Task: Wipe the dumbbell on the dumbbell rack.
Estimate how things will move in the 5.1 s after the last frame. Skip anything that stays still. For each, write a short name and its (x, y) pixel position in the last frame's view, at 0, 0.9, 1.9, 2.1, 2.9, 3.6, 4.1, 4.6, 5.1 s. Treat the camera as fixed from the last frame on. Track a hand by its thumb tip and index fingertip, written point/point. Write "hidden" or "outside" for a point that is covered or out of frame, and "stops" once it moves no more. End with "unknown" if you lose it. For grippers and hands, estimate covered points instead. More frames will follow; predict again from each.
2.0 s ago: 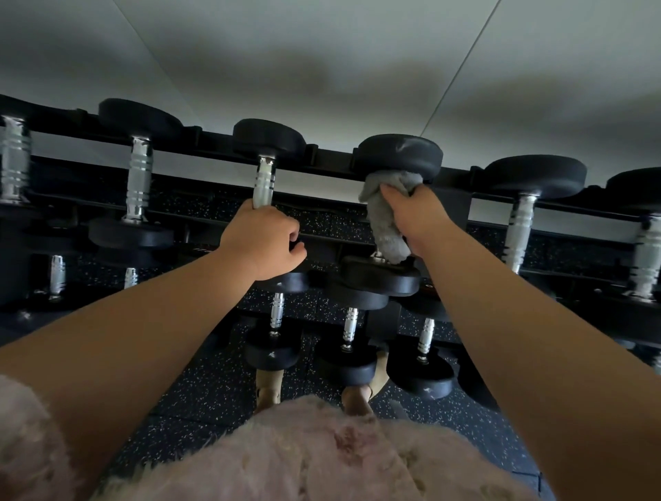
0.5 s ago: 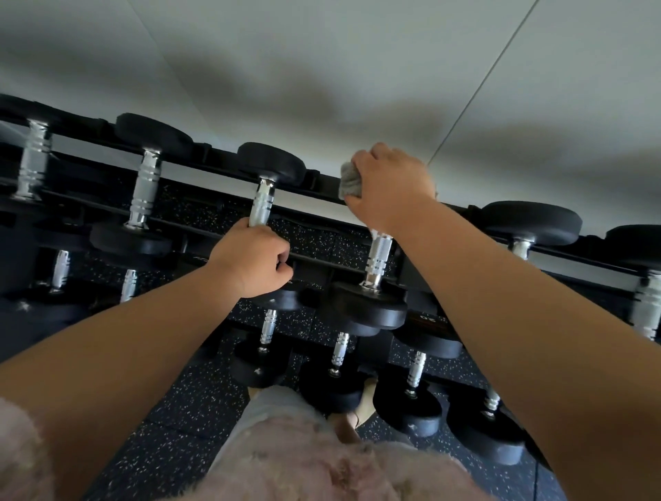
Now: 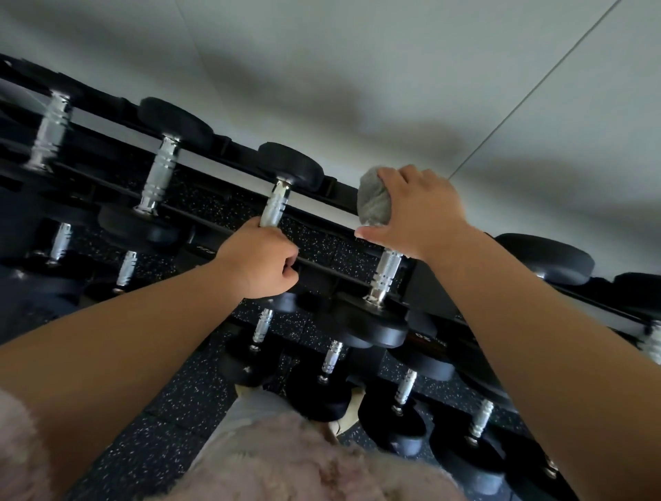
gray cleaning cloth: (373, 196) (426, 192) (418, 209) (422, 217) (402, 242) (460, 327) (499, 358) (472, 356) (497, 351)
left hand: (292, 266)/(283, 270) (289, 268)/(277, 272) (290, 268)/(281, 272) (288, 268)/(280, 274) (290, 267)/(284, 272) (298, 265)/(278, 271) (433, 335)/(417, 305) (433, 336)/(410, 320) (430, 331)/(413, 318)
right hand: (354, 228)/(380, 174) (384, 209)/(379, 214) (427, 199)/(426, 200) (458, 189)/(433, 201) (400, 245)/(402, 259) (501, 322)/(486, 350) (526, 371)/(526, 361) (483, 374)/(474, 353) (462, 363)/(448, 331)

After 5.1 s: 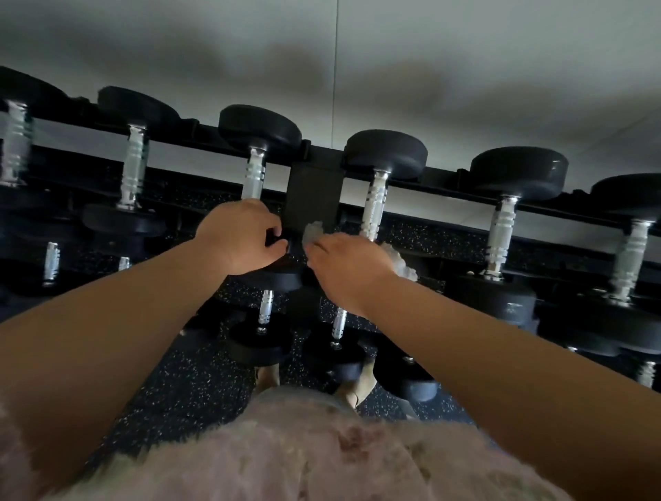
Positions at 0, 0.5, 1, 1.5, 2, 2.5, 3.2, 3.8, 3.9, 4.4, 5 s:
gray cleaning cloth: (356, 248) (352, 259) (368, 263) (374, 258) (363, 270) (352, 271) (328, 273) (365, 240) (364, 242) (364, 232) (367, 233)
left hand: (289, 241)/(281, 235) (286, 239)/(279, 235) (282, 240)/(277, 237) (282, 243)/(276, 239) (284, 243)/(278, 240) (287, 243)/(278, 239) (287, 244)/(277, 240) (282, 242)/(275, 240) (281, 242)/(274, 239) (281, 237)/(273, 239) (272, 234)/(277, 199)
right hand: (324, 265)/(311, 239) (375, 277)/(382, 245) (382, 276)/(385, 251) (367, 260)/(393, 248) (374, 252)/(369, 265) (371, 263)/(355, 267) (344, 256)/(332, 266) (357, 180)/(401, 194) (370, 183)/(404, 186) (364, 194)/(373, 214) (363, 210)/(366, 228)

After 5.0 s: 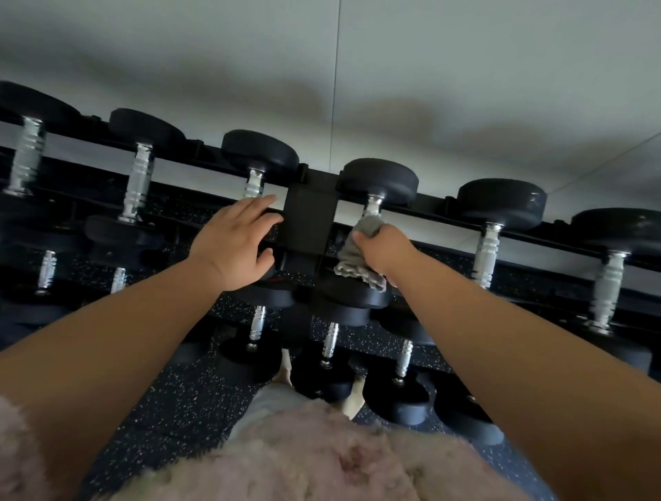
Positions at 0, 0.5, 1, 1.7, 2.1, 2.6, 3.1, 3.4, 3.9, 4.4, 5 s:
gray cleaning cloth: (358, 253) (400, 235) (423, 178) (338, 194) (343, 186) (348, 187) (369, 181) (359, 178) (371, 176) (461, 187) (475, 194)
left hand: (267, 251)/(274, 218) (256, 216)/(247, 230) (256, 221)/(249, 230) (258, 217)/(246, 226) (257, 218)/(246, 226) (257, 220)/(249, 228) (257, 220)/(250, 225) (257, 221)/(248, 226) (257, 221)/(248, 229) (255, 224)/(250, 237) (372, 240)/(358, 222)
right hand: (356, 232)/(358, 248) (431, 198)/(417, 217) (332, 170)/(344, 164) (319, 176)/(345, 167) (347, 156)/(358, 160) (363, 206)/(345, 165) (399, 152)/(390, 178) (357, 158)/(373, 163) (398, 149)/(395, 178) (466, 189)/(484, 176) (481, 191)/(483, 181)

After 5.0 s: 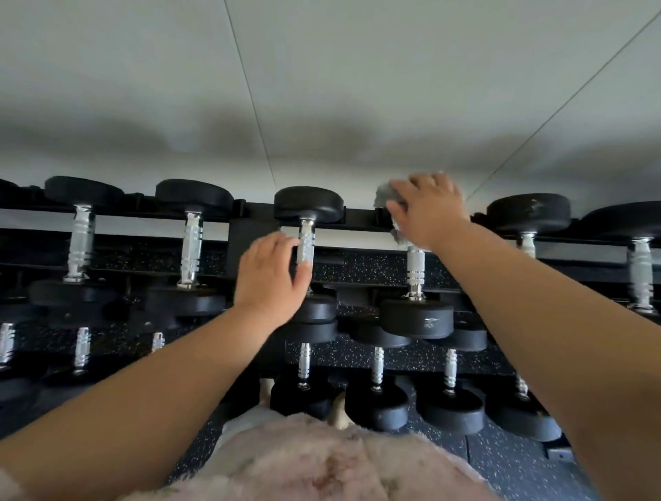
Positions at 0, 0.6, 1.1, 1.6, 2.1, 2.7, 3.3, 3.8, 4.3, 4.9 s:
gray cleaning cloth: (390, 204) (411, 209) (420, 215) (423, 210) (397, 213) (416, 197) (405, 217) (422, 208) (441, 217) (409, 267)
left hand: (303, 260)/(292, 245) (337, 281)/(325, 274) (336, 281)/(326, 275) (337, 278)/(325, 270) (338, 278)/(325, 272) stops
right hand: (392, 201)/(396, 191) (408, 189)/(410, 185) (436, 180)/(439, 188) (437, 187)/(438, 190) (387, 199)/(396, 188) (387, 199)/(383, 189) (378, 204)/(396, 198) (406, 197)/(418, 190) (461, 202)/(460, 219) (411, 255)/(419, 263)

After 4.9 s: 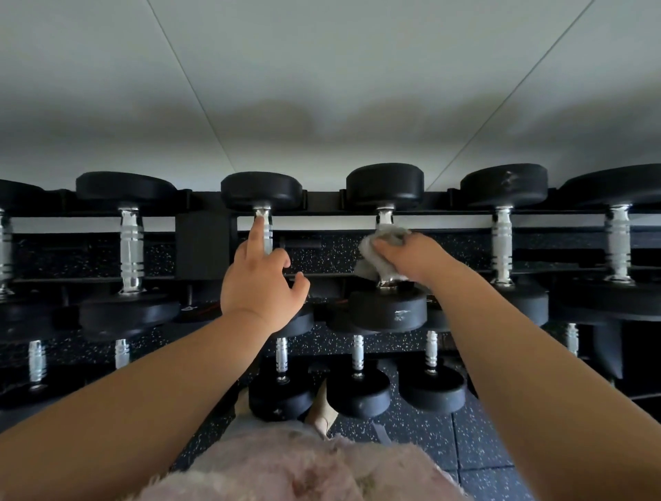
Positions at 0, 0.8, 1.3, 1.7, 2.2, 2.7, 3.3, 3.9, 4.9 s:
gray cleaning cloth: (379, 253) (372, 247) (409, 269) (445, 292) (416, 303) (403, 305) (396, 310) (393, 308) (380, 304)
right hand: (379, 240)/(390, 248) (368, 210)/(379, 229) (415, 279)/(419, 279) (454, 273)/(453, 301) (379, 301)/(404, 287) (408, 266)/(440, 291) (428, 277)/(411, 292) (426, 290)/(390, 297) (410, 283)/(374, 291)

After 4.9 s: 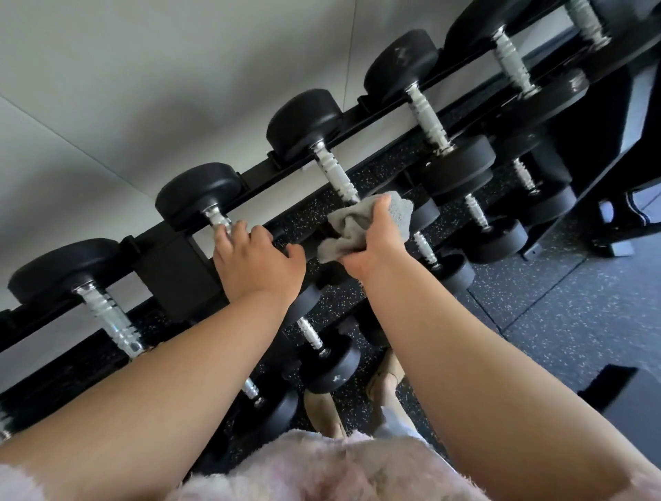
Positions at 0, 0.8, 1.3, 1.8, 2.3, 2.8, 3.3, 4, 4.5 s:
gray cleaning cloth: (362, 224) (380, 215) (376, 221) (369, 213) (378, 217) (466, 148) (457, 155) (460, 154) (447, 150)
left hand: (289, 246)/(268, 238) (289, 246)/(270, 241) (289, 246)/(273, 243) (290, 245)/(273, 244) (282, 246)/(270, 249) (269, 250)/(260, 250) (295, 239)/(285, 245) (404, 186)/(390, 194) (401, 185)/(388, 192)
right hand: (375, 190)/(350, 217) (372, 179)/(384, 199) (360, 197)/(374, 193) (339, 243)/(395, 192) (376, 204)/(389, 202) (456, 170)/(483, 131) (445, 173)/(480, 112) (460, 147)/(465, 130) (440, 190)/(443, 146)

